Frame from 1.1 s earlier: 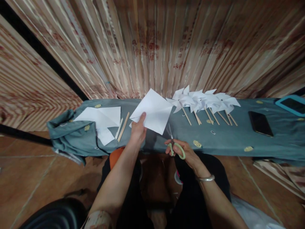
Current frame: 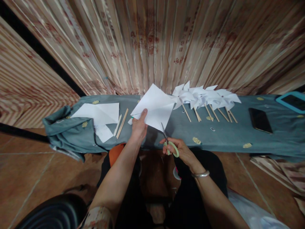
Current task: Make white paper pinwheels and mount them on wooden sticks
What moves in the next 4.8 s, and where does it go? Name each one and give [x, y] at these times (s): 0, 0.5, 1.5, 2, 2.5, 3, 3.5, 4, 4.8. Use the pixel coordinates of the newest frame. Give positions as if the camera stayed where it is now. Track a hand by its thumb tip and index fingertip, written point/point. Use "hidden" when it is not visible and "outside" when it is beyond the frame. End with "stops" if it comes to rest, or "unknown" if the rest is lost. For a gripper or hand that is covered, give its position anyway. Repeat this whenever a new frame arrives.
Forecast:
white paper square with diagonal slits: [155, 107] [154, 107] [159, 110] [160, 111] [160, 111] [162, 112] stops
left hand: [147, 110]/[144, 105] [146, 109]/[144, 105] [150, 112]/[149, 108] [152, 112]/[151, 110] [154, 112]/[152, 110] [155, 113]/[153, 111] [156, 114]/[154, 113] stops

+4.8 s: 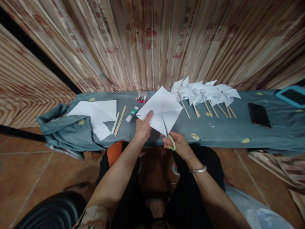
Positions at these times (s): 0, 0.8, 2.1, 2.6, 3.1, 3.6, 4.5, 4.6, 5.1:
white paper square with diagonal slits: [161, 109] [151, 107] [170, 119] [160, 113] [149, 105] [153, 106] stops
scissors with pale green handles: [168, 134] [170, 147] [186, 125] [180, 127] [164, 142] stops
left hand: [155, 110]/[152, 110] [145, 107]/[141, 104] [173, 127]/[170, 122] [162, 120]/[158, 117] [153, 111]/[149, 106] [154, 113]/[151, 110] stops
right hand: [161, 139]/[163, 139] [172, 155]/[165, 153] [177, 123]/[182, 120] [170, 131]/[173, 126] [158, 148]/[157, 146] [158, 147]/[158, 147] stops

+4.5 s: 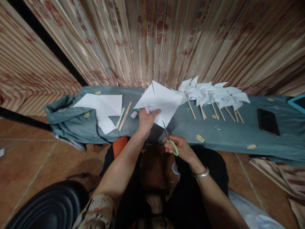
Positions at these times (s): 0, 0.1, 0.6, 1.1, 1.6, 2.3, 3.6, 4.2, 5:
white paper square with diagonal slits: [159, 103] [160, 104] [161, 104] [162, 105] [162, 105] [165, 106] [167, 108] [168, 109] [169, 110]
left hand: [161, 110]/[158, 108] [162, 110]/[158, 108] [162, 111]/[159, 109] [163, 112]/[159, 110] [164, 112]/[160, 110] [164, 115]/[162, 112] [166, 117]/[164, 115] [167, 118]/[164, 116] [168, 119]/[165, 118]

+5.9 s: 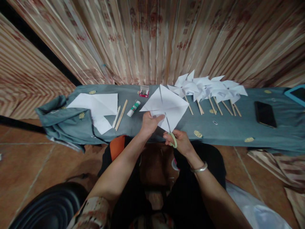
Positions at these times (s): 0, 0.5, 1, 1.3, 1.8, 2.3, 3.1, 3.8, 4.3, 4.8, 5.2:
white paper square with diagonal slits: [164, 106] [163, 106] [152, 101] [157, 105] [168, 118] [170, 121] [182, 107] [159, 101] [152, 97] [158, 99] [157, 99]
scissors with pale green handles: [171, 132] [169, 132] [172, 134] [185, 125] [195, 119] [194, 122] [204, 120] [188, 124] [171, 136] stops
left hand: [164, 116]/[162, 114] [163, 115]/[160, 112] [154, 110]/[151, 103] [156, 112]/[153, 108] [160, 121]/[160, 120] [162, 123]/[163, 121] [170, 115]/[172, 114] [148, 103]/[151, 99] [140, 99]/[142, 94] [145, 101]/[149, 98] [145, 102]/[149, 98]
right hand: [163, 136]/[163, 138] [162, 137]/[163, 137] [165, 140]/[167, 140] [178, 126]/[177, 128] [184, 122]/[184, 120] [182, 125]/[184, 121] [192, 117]/[193, 115] [178, 123]/[177, 122] [165, 140]/[162, 139] stops

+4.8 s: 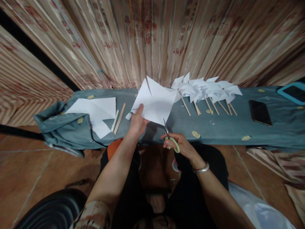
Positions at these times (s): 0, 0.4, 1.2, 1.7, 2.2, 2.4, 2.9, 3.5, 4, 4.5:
white paper square with diagonal slits: [155, 102] [155, 102] [154, 101] [158, 103] [160, 105] [160, 105] [162, 107] stops
left hand: [143, 105]/[146, 101] [142, 105]/[146, 101] [143, 105]/[145, 101] [145, 106]/[145, 99] [148, 108]/[150, 103] [149, 107]/[150, 102] [151, 109]/[153, 106] stops

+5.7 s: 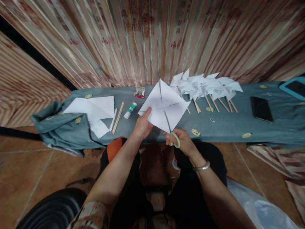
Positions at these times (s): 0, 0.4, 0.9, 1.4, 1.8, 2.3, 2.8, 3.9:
white paper square with diagonal slits: [163, 106] [163, 106] [157, 105] [151, 104] [158, 112] [160, 116] [160, 117] [157, 117]
scissors with pale green handles: [171, 132] [171, 132] [170, 135] [180, 137] [184, 129] [188, 120] stops
left hand: [151, 108]/[154, 105] [152, 107]/[154, 105] [146, 107]/[149, 102] [141, 106]/[143, 102] [151, 111]/[154, 110] [152, 115]/[153, 113] [154, 127]/[159, 120] [132, 113]/[133, 108]
right hand: [164, 137]/[165, 138] [164, 136]/[165, 138] [163, 142]/[165, 140] [173, 141]/[176, 136] [183, 134]/[187, 128] [188, 122]/[192, 119] [168, 118]/[165, 114] [159, 118]/[157, 114]

